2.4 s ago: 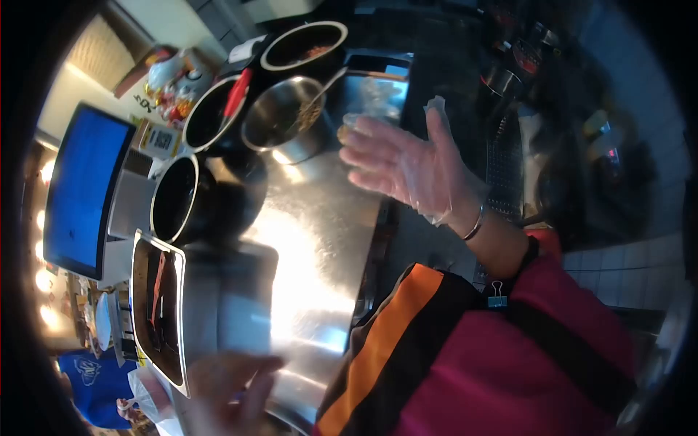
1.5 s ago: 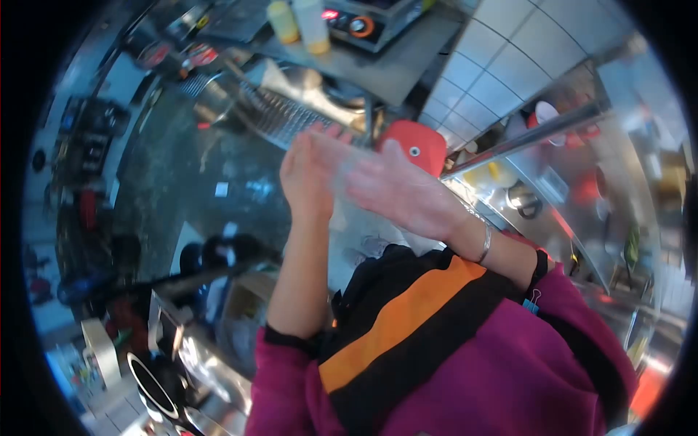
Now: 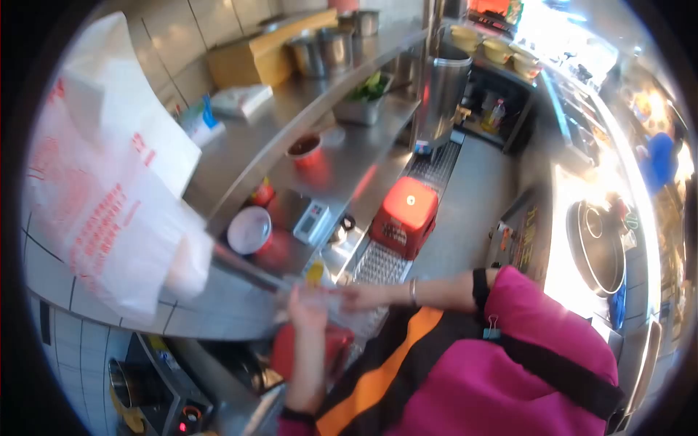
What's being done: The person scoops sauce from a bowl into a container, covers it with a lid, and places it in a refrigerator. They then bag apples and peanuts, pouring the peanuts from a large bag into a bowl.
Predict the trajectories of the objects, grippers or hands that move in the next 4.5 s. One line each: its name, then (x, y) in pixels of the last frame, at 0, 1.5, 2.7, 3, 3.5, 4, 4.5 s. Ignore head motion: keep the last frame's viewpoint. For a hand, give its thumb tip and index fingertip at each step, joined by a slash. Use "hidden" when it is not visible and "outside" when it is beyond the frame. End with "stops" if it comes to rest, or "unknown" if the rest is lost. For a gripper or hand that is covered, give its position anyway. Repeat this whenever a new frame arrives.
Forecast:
small stainless steel pot: (365, 22) (365, 22) (432, 61) (450, 74) (366, 131) (365, 124) (364, 121)
clear disposable plastic glove: (322, 302) (307, 187) stops
left hand: (291, 286)/(306, 280) (392, 148)/(395, 145) (325, 201)/(332, 203) (313, 182)/(317, 184) (298, 160)/(299, 165) (304, 171)/(304, 173) (301, 174)/(302, 176)
right hand: (341, 311)/(326, 293) (345, 48)/(347, 38) (414, 15)/(417, 11) (485, 81)/(483, 76) (379, 158)/(382, 150) (377, 155)/(379, 147) (375, 177)/(371, 163)

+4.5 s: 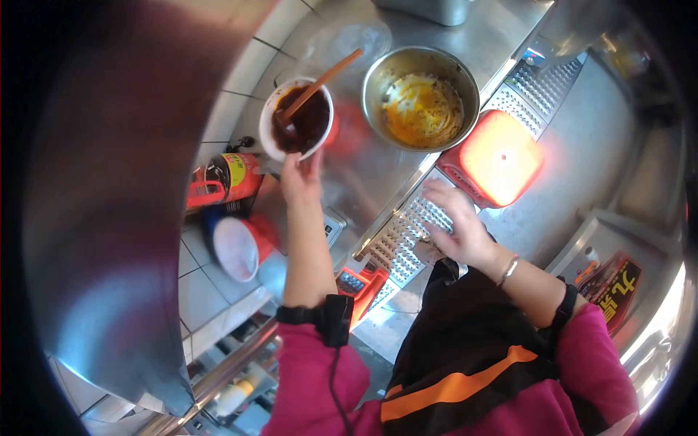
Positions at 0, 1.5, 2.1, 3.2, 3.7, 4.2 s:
red and white paper sauce bowl: (300, 119) (373, 202) (358, 171) (355, 122) (323, 130) hidden
wooden spoon: (317, 86) (440, 177) (432, 138) (451, 62) (474, 37) (451, 117)
left hand: (297, 152)/(301, 148) (345, 247)/(352, 202) (336, 211)/(347, 177) (331, 174)/(344, 135) (300, 176)/(308, 138) unknown
right hand: (434, 222)/(432, 190) (464, 230)/(456, 186) (425, 175)/(432, 169) outside/(475, 71) outside/(517, 29) (456, 135)/(455, 126)

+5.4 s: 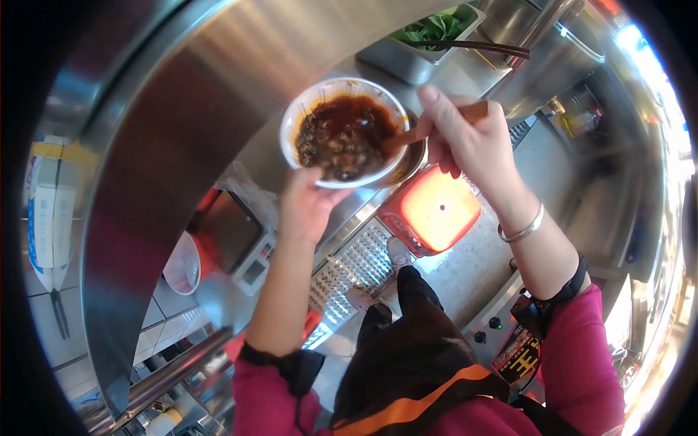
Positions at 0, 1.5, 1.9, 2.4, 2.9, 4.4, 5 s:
red and white paper sauce bowl: (345, 133) (295, 136) (278, 153) (279, 161) (286, 193) (267, 328) (255, 360)
small stainless steel pot: (412, 155) (412, 155) (412, 155) (412, 155) (412, 155) (412, 155) (380, 151)
wooden spoon: (414, 133) (419, 131) (397, 150) (400, 145) (400, 154) (400, 154) (409, 167)
clear plastic lid: (333, 85) (333, 85) (333, 85) (333, 85) hidden (285, 246) (265, 310)
left hand: (316, 172)/(322, 153) (267, 177)/(274, 147) (251, 201)/(260, 166) (247, 212)/(253, 171) (246, 228)/(247, 184) (262, 386)/(257, 338) (263, 432)/(242, 369)
right hand: (425, 96)/(429, 139) (444, 105)/(433, 132) (432, 168)/(421, 152) (430, 165)/(425, 154) (359, 79)/(365, 90) (454, 177)/(454, 163) (422, 151)/(419, 148)

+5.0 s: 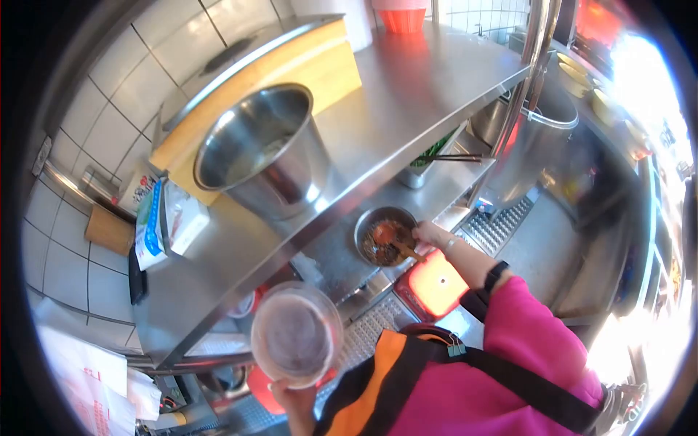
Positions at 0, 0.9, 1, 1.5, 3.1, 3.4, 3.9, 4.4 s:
red and white paper sauce bowl: (293, 339) (296, 347) (298, 349) (283, 376) (271, 383) (265, 404) outside outside
small stainless steel pot: (386, 237) (406, 96) (385, 94) (387, 93) (387, 93) (387, 93) hidden hidden
wooden spoon: (404, 247) (452, 93) (428, 91) (377, 84) hidden hidden hidden hidden
clear plastic lid: (299, 331) (298, 349) (298, 349) (270, 373) (259, 389) (256, 411) outside outside
left hand: (284, 382)/(281, 348) (287, 385)/(290, 360) (287, 387)/(291, 367) (292, 421)/(280, 387) (283, 424)/(268, 399) outside/(270, 415) outside outside
right hand: (414, 237)/(414, 234) (471, 69)/(474, 83) (445, 66)/(446, 80) (428, 240)/(399, 240) (226, 77)/(190, 57) (274, 384)/(252, 372) (233, 435)/(233, 435) outside

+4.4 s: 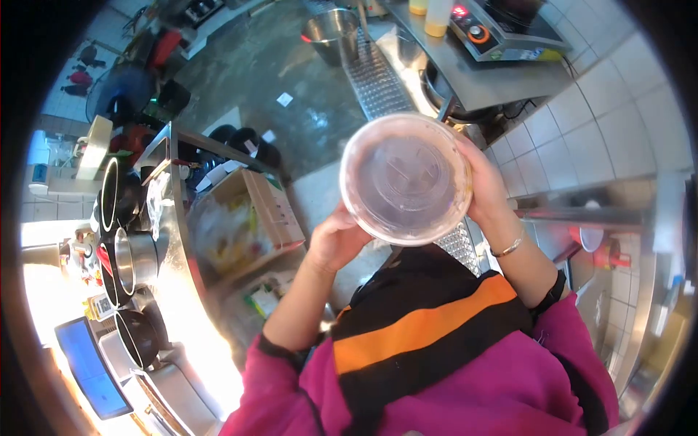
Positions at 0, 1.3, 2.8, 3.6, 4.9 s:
red and white paper sauce bowl: (406, 180) (218, 10) (150, 27) (125, 64) (85, 154)
clear plastic lid: (407, 177) (218, 10) (149, 27) (124, 64) (85, 154)
left hand: (351, 217)/(375, 182) (202, 27)/(215, 25) (146, 30)/(150, 34) (124, 64)/(125, 69) (84, 157)/(86, 157)
right hand: (461, 141)/(438, 128) outside/(227, 0) (156, 20)/(153, 21) (120, 63)/(121, 67) (81, 160)/(83, 161)

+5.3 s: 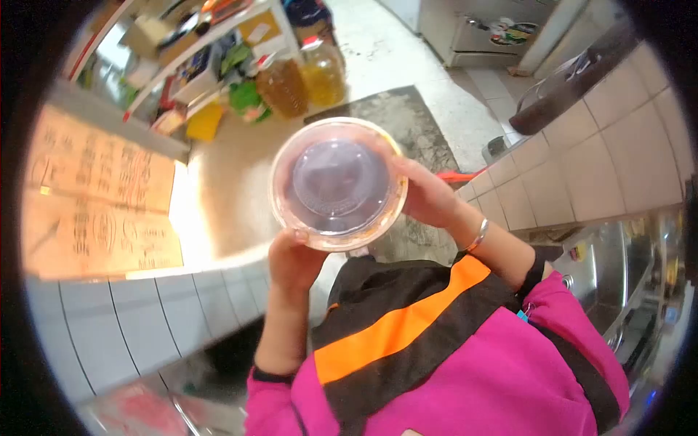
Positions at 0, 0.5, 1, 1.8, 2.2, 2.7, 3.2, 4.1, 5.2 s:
red and white paper sauce bowl: (339, 185) (365, 40) outside outside outside outside outside outside outside
clear plastic lid: (338, 181) (366, 38) outside outside outside outside outside outside outside
left hand: (301, 238)/(322, 196) (319, 38)/(338, 41) outside outside outside outside outside outside outside
right hand: (398, 156)/(368, 163) (410, 30)/(391, 34) outside outside outside outside outside outside outside

